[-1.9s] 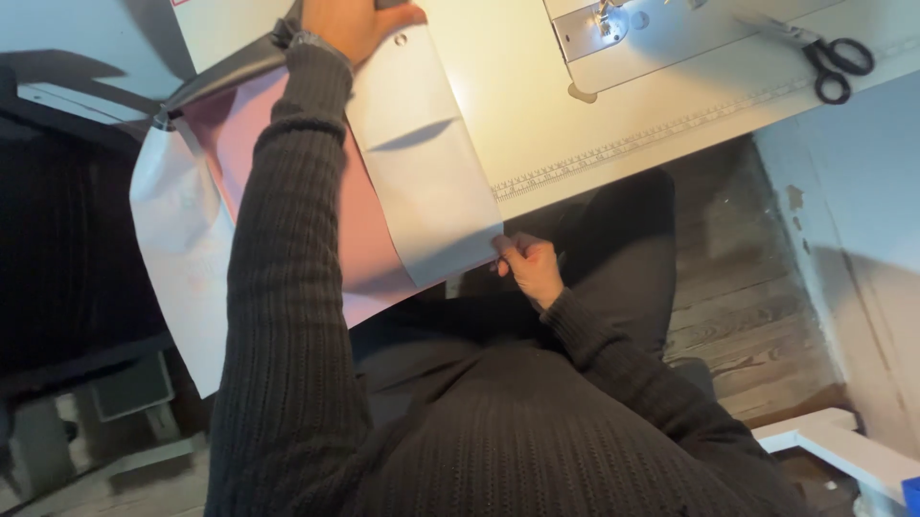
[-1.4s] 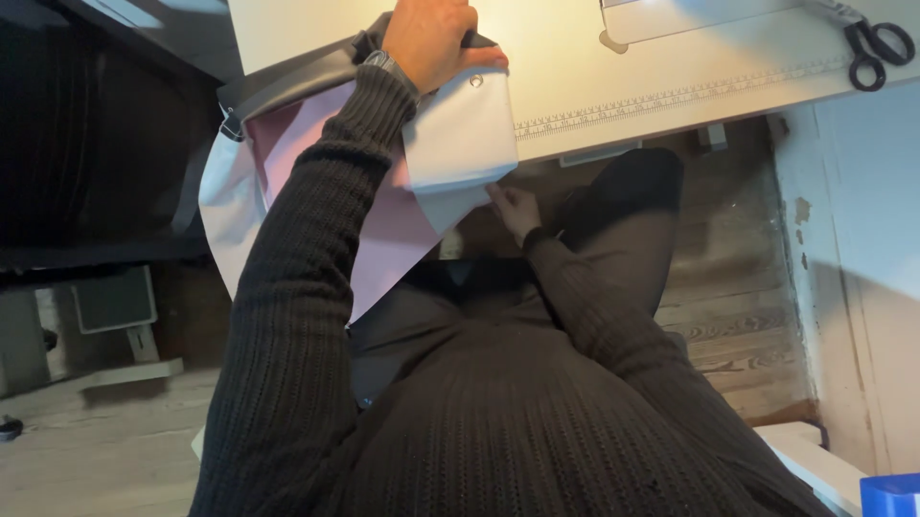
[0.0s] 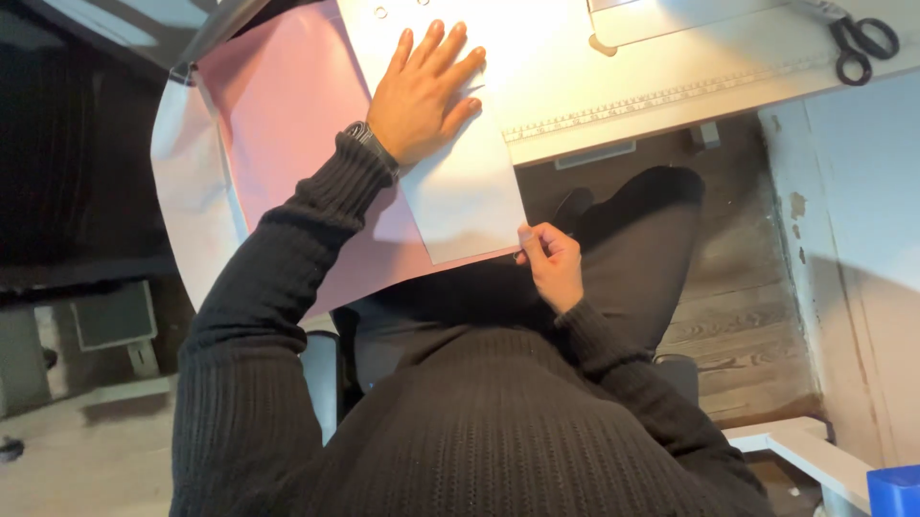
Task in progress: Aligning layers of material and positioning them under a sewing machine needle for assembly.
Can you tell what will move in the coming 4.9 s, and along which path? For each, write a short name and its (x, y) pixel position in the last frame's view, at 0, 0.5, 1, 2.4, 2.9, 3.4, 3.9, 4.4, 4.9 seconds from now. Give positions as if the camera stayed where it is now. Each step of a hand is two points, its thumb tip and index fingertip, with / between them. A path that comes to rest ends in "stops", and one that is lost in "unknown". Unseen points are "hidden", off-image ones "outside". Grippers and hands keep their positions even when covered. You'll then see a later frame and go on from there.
pink, white and black layered fabric panel: (331, 144) (340, 161) (357, 118) (418, 110) stops
left hand: (471, 92)/(465, 47) (488, 85)/(475, 30) (486, 33)/outside (546, 24)/(545, 5) (545, 72)/(538, 12) (555, 77)/(539, 11) (558, 68)/(546, 2) (559, 70)/(549, 8) (560, 71)/(550, 11)
right hand: (523, 230)/(521, 248) (534, 253)/(535, 273) (512, 148)/(518, 88) (565, 167)/(565, 95) (573, 160)/(564, 99) (587, 139)/(579, 83) (578, 150)/(567, 87) stops

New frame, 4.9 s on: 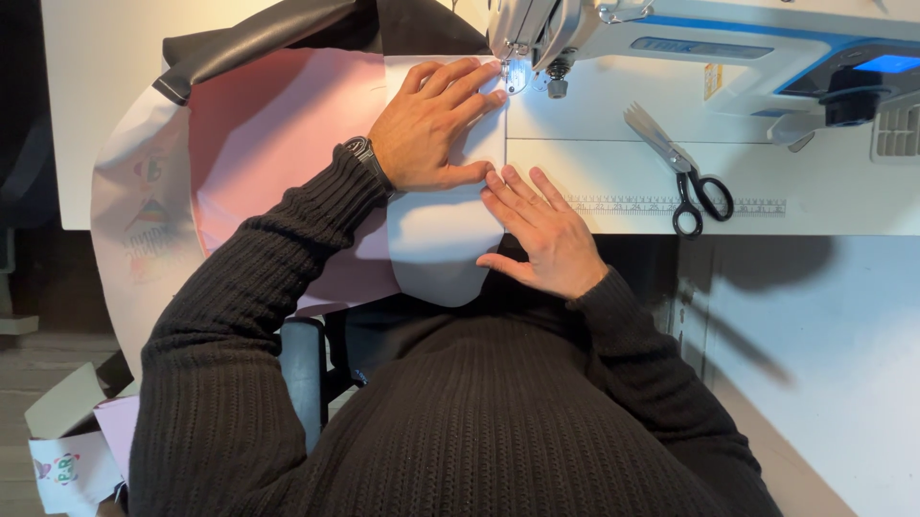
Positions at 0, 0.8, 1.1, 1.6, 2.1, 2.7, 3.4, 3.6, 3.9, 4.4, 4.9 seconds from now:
left hand: (486, 165)/(496, 95) (487, 163)/(497, 93) (488, 165)/(498, 96) (487, 166)/(499, 94) (488, 168)/(497, 93) (488, 172)/(495, 100) (489, 169)/(497, 72) (490, 166)/(496, 80) (492, 161)/(494, 79) (490, 153)/(491, 75) (494, 147)/(497, 70)
right hand: (481, 260)/(486, 191) (740, 174)/(789, 133) (751, 172)/(794, 134) (765, 169)/(767, 158) (760, 154)/(765, 151) (554, 267)/(566, 273) (487, 287)/(487, 291) (487, 286)/(487, 293) stops

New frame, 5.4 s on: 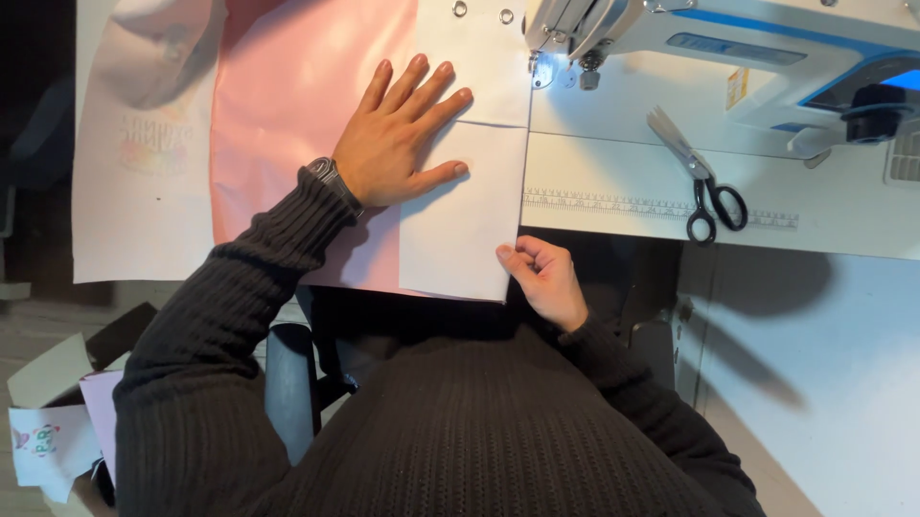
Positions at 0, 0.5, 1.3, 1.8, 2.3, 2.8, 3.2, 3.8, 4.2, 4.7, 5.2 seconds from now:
pink, white and black layered fabric panel: (313, 115) (308, 115) (306, 111) (306, 111) (307, 112) (308, 104) (306, 111) (297, 120) stops
left hand: (462, 167)/(463, 92) (461, 158)/(461, 79) (461, 141)/(462, 59) (462, 134)/(466, 61) (463, 128)/(468, 59) (453, 176)/(446, 116) (415, 215)/(401, 156) (413, 212)/(396, 150) (412, 206)/(394, 144) (415, 198)/(396, 137) (415, 193)/(396, 131)
right hand: (502, 252)/(495, 260) (503, 250)/(499, 253) (509, 249)/(504, 249) (510, 250)/(507, 254) (498, 277)/(512, 228) (500, 277)/(510, 225) (502, 273)/(510, 222) (500, 268)/(507, 213) (495, 268)/(505, 207) (497, 262)/(508, 199) (500, 267)/(511, 210)

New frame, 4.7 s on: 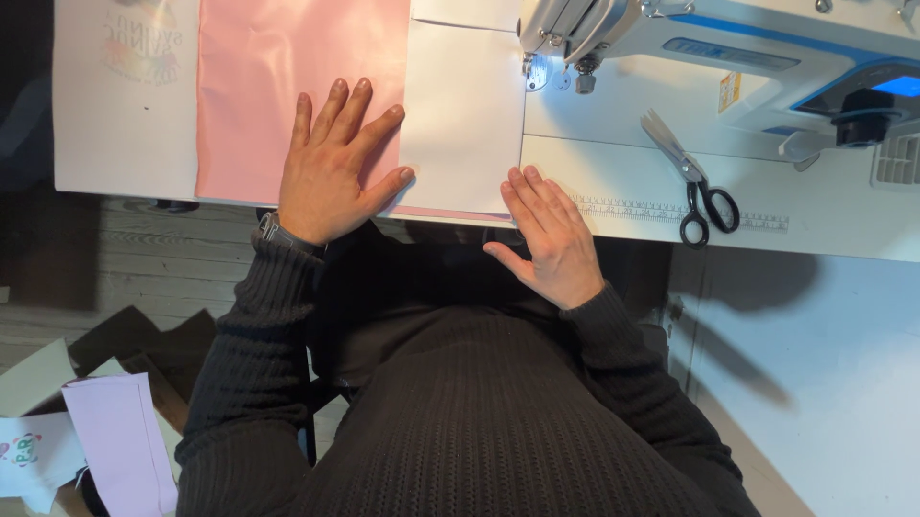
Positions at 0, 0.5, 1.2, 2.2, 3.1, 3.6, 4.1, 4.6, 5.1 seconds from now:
pink, white and black layered fabric panel: (298, 78) (300, 71) (309, 71) (318, 63) (318, 52) (317, 50) (328, 43) (325, 36) (326, 27)
left hand: (412, 171)/(398, 108) (412, 166)/(399, 102) (418, 153)/(414, 95) (436, 153)/(407, 97) (427, 145)/(417, 107) (426, 143)/(417, 100) (430, 125)/(425, 82) (430, 105)/(425, 62) (431, 87)/(428, 42)
right hand: (489, 247)/(506, 182) (492, 251)/(509, 193) (497, 248)/(516, 182) (517, 222)/(528, 189) (528, 209)/(521, 172) (537, 203)/(528, 161) (535, 191)/(534, 144) (537, 178)/(537, 126) (537, 162)/(542, 105)

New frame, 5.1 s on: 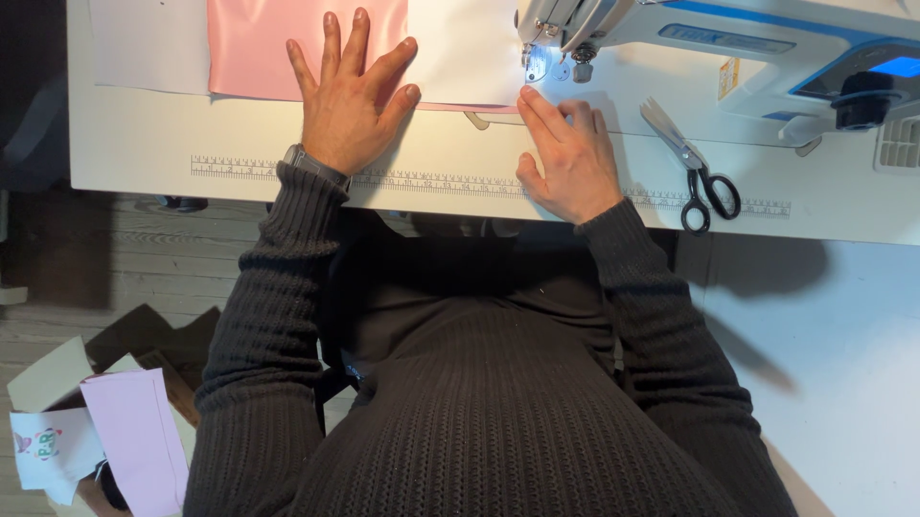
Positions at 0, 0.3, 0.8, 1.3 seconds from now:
left hand: (415, 90)/(411, 44) (416, 81)/(410, 36) (409, 65)/(404, 24) (414, 47)/(411, 2)
right hand: (526, 159)/(528, 101) (525, 150)/(528, 91) (660, 153)/(693, 116) (761, 180)/(788, 153)

